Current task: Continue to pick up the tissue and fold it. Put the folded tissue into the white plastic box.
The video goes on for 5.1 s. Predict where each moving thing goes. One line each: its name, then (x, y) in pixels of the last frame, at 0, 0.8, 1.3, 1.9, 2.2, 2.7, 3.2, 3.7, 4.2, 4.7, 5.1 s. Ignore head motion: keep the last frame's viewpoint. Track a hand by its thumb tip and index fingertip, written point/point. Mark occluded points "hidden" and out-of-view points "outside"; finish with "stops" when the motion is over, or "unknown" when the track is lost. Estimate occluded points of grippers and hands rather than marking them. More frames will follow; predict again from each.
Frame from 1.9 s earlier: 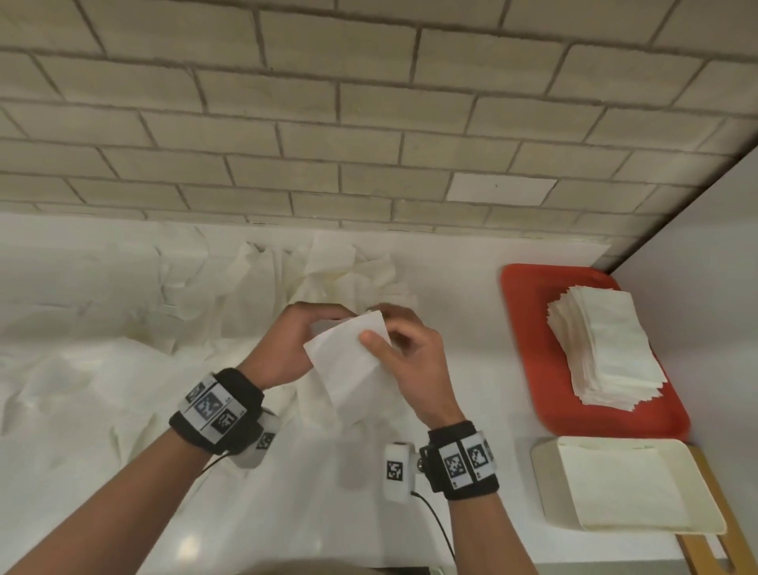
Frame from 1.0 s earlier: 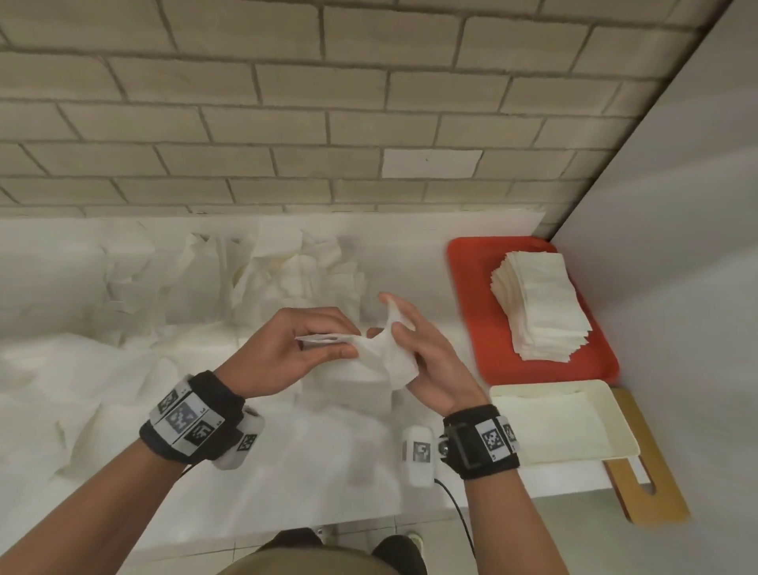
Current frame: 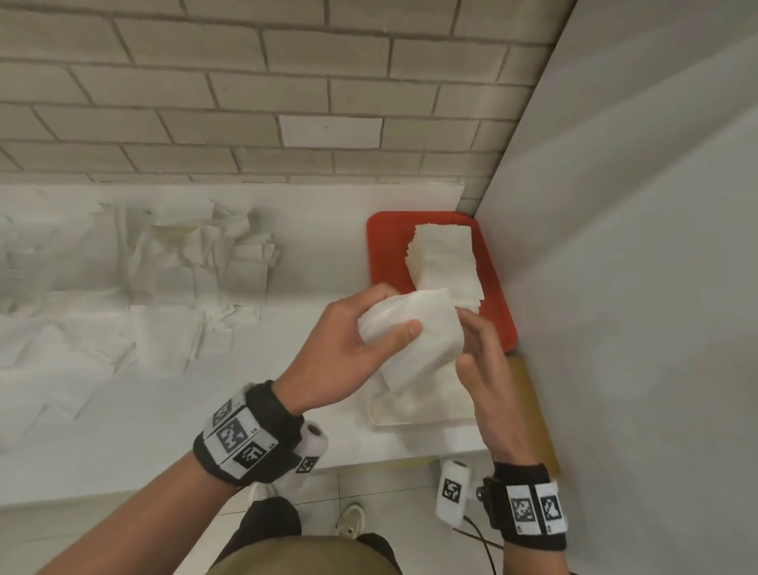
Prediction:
white paper tissue: (415, 338) (422, 384) (436, 389) (436, 389) (436, 389) (436, 389) (436, 389) (436, 389) (436, 389) hidden hidden
white paper tissue: hidden hidden hidden (192, 328) (177, 306) (204, 285) (234, 304) (267, 305) (339, 311) (432, 385) (458, 392)
left hand: (414, 322)/(408, 322) (394, 387)/(380, 370) (320, 362)/(311, 354) (155, 345)/(161, 321) (143, 285)/(145, 293) (150, 263)/(170, 288) (190, 277)/(215, 276) (209, 259)/(243, 265) (280, 257)/(275, 264) (380, 398)/(387, 395) (251, 319)/(252, 312)
right hand: (450, 347)/(451, 316) (454, 381)/(467, 382) (467, 383)/(479, 392) (207, 337)/(218, 332) (178, 307)/(199, 289) (206, 272)/(222, 278) (233, 280)/(236, 273) (262, 265)/(273, 263) (347, 348)/(375, 315) (465, 380)/(482, 366) (363, 335)/(377, 339)

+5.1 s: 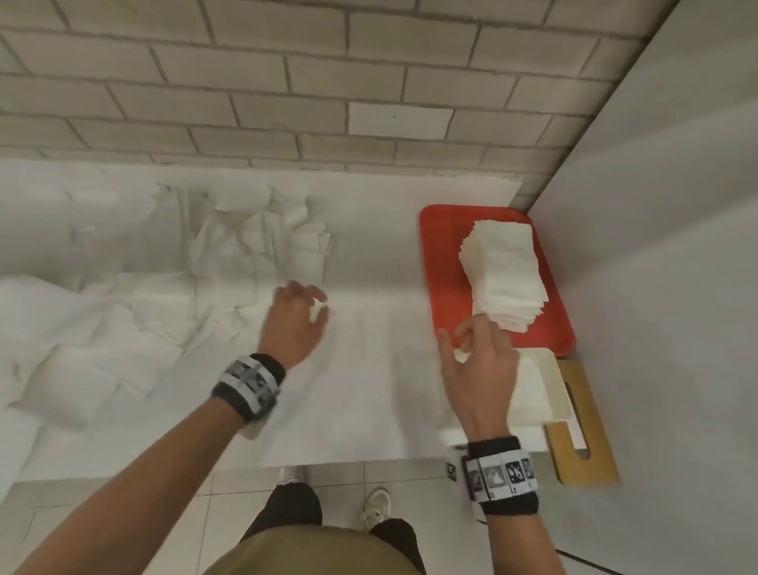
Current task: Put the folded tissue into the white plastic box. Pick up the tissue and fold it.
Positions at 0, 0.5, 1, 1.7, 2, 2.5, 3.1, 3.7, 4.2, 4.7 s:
white paper tissue: hidden hidden (295, 260) (325, 305) (347, 311) (388, 322) (502, 371) (489, 386) stops
white paper tissue: hidden hidden hidden hidden hidden hidden hidden hidden (245, 309) (220, 307)
left hand: (321, 311)/(321, 303) (241, 285)/(240, 281) (234, 304)/(238, 292) (313, 291)/(326, 262) (350, 275)/(341, 300) (385, 273)/(387, 297) (450, 365)/(451, 343) (248, 324)/(245, 293) (232, 310)/(235, 297) (197, 291)/(193, 290)
right hand: (443, 334)/(459, 339) (301, 259)/(319, 257) (322, 253)/(334, 253) (331, 301)/(350, 295) (377, 289)/(403, 289) (404, 292)/(418, 290) (556, 359)/(569, 370) (417, 315)/(421, 314) (233, 323)/(264, 313) (230, 318)/(256, 304)

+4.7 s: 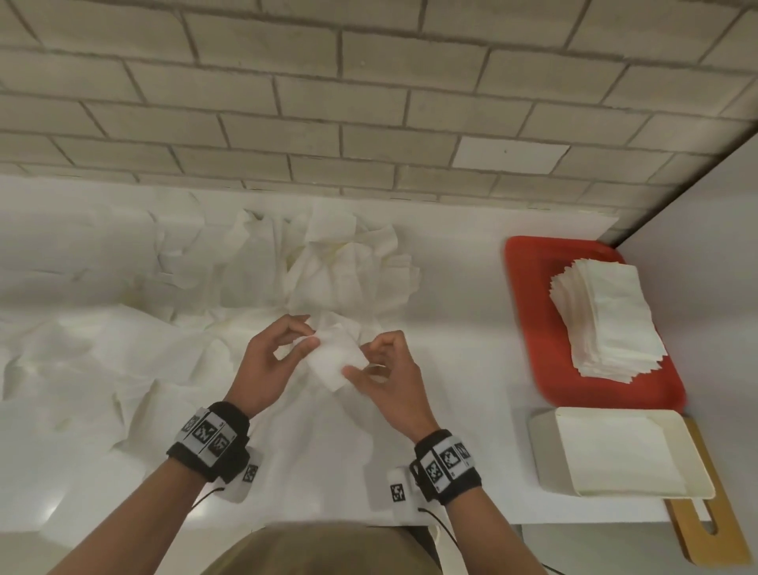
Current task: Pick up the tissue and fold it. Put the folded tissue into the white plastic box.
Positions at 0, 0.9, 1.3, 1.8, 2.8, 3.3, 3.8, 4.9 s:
white paper tissue: (335, 356) (377, 346) (460, 371) (585, 442) (622, 457) (622, 457) (622, 457) hidden
white paper tissue: hidden hidden hidden hidden hidden hidden (370, 280) outside
white paper tissue: hidden hidden hidden hidden hidden hidden (280, 271) (582, 388)
left hand: (315, 340)/(312, 340) (365, 330)/(369, 306) (463, 349)/(454, 344) (550, 371)/(581, 388) (562, 425)/(554, 413) (315, 297)/(294, 285) (287, 264)/(272, 270) (601, 389)/(590, 371)
right hand: (347, 368)/(371, 353) (413, 347)/(420, 345) (505, 398)/(511, 398) (694, 534)/(695, 527) (660, 438)/(675, 441) (387, 313)/(394, 308) (370, 270)/(379, 276) (702, 450)/(725, 459)

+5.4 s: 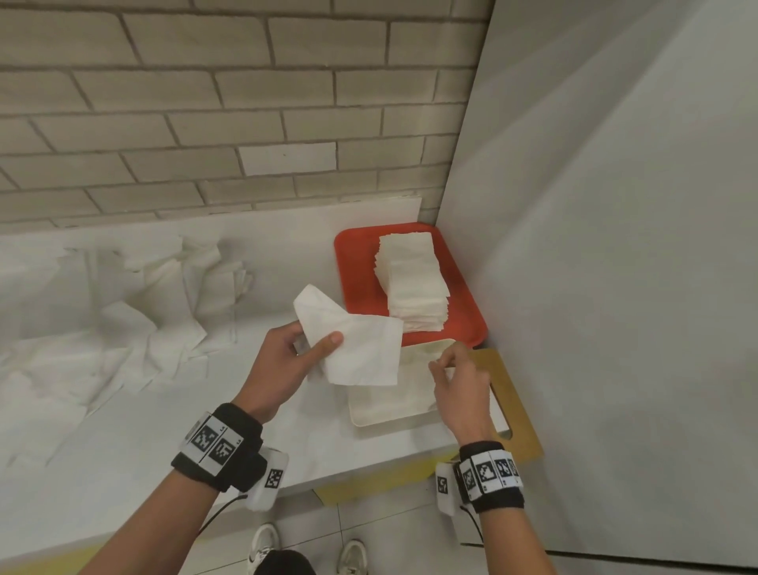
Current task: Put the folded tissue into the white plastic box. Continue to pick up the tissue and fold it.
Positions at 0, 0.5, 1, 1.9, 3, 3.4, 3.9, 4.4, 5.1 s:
white paper tissue: (353, 343) (350, 347) (349, 361) (365, 361) (341, 365) (341, 365) (341, 365) (341, 365) hidden
bunch of white tissues: hidden hidden hidden hidden hidden hidden (187, 311) (217, 321) (265, 335)
white paper tissue: hidden hidden hidden hidden hidden hidden (28, 257) (135, 321) hidden
left hand: (335, 333)/(339, 323) (334, 337)/(336, 327) (303, 329)/(309, 332) (384, 360)/(388, 355) (272, 332)/(278, 327) (103, 319)/(114, 307) (38, 255)/(14, 261) (132, 326)/(153, 328) (261, 332)/(274, 322)
right hand: (439, 367)/(445, 367) (393, 335)/(404, 332) (394, 347)/(404, 352) (377, 364)/(388, 298) (364, 338)/(370, 327) (172, 299)/(191, 301) (193, 295)/(210, 281) (236, 292)/(248, 274) (277, 286)/(288, 252)

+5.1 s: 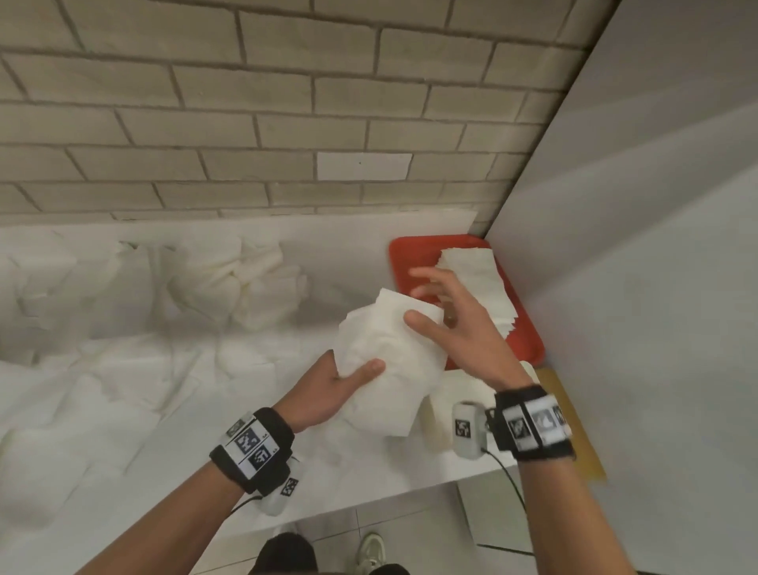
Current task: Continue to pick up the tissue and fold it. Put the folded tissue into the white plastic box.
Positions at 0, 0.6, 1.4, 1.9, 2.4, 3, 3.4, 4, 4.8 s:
bunch of white tissues: (385, 362) (403, 414) (402, 391) (393, 381) (395, 369) (344, 307) (341, 327) (464, 372) (459, 377)
white paper tissue: hidden (455, 363) (474, 406) hidden hidden hidden hidden hidden hidden
white paper tissue: hidden hidden hidden (459, 388) (469, 407) (495, 427) hidden hidden hidden
white paper tissue: hidden hidden hidden hidden hidden (446, 370) (471, 396) (530, 432) hidden
left hand: (379, 357)/(383, 345) (391, 368)/(396, 360) (392, 367)/(391, 360) (394, 355)/(394, 358) (387, 342)/(389, 339) (346, 314)/(344, 314) (334, 322)/(326, 319) (450, 361)/(450, 343) (450, 382)/(440, 375)
right hand: (406, 315)/(412, 279) (500, 319)/(514, 321) (509, 382)/(510, 370) (502, 358)/(506, 362) (517, 406)/(526, 404) (475, 384)/(495, 395) (514, 395)/(506, 385) (494, 352)/(499, 307) (490, 327)/(492, 321)

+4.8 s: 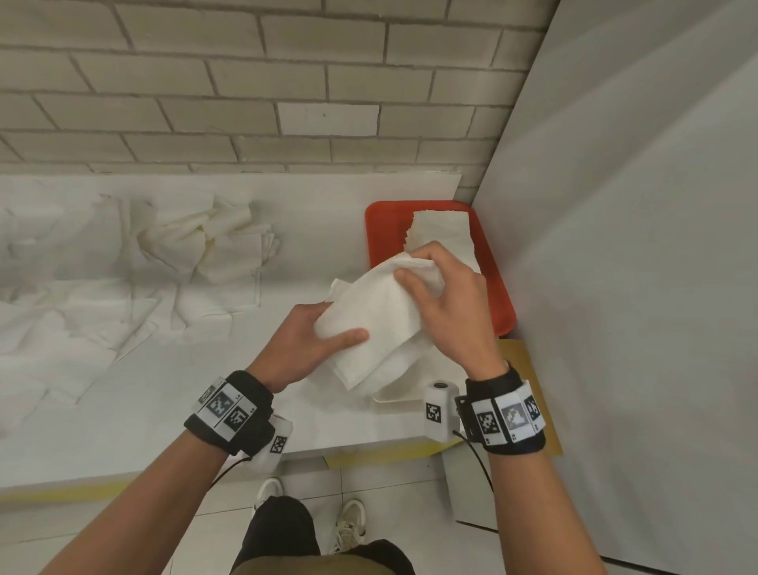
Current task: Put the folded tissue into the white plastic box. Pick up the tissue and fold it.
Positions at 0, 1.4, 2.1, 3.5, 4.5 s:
bunch of white tissues: (373, 322) (369, 317) (361, 318) (373, 332) (429, 370)
left hand: (365, 328)/(362, 323) (364, 318)/(362, 318) (327, 239)/(379, 268) (384, 318)/(382, 316) (410, 367)/(416, 361)
right hand: (404, 270)/(408, 264) (395, 319)/(405, 307) (391, 289)/(408, 288) (381, 302)/(400, 302) (433, 367)/(439, 353)

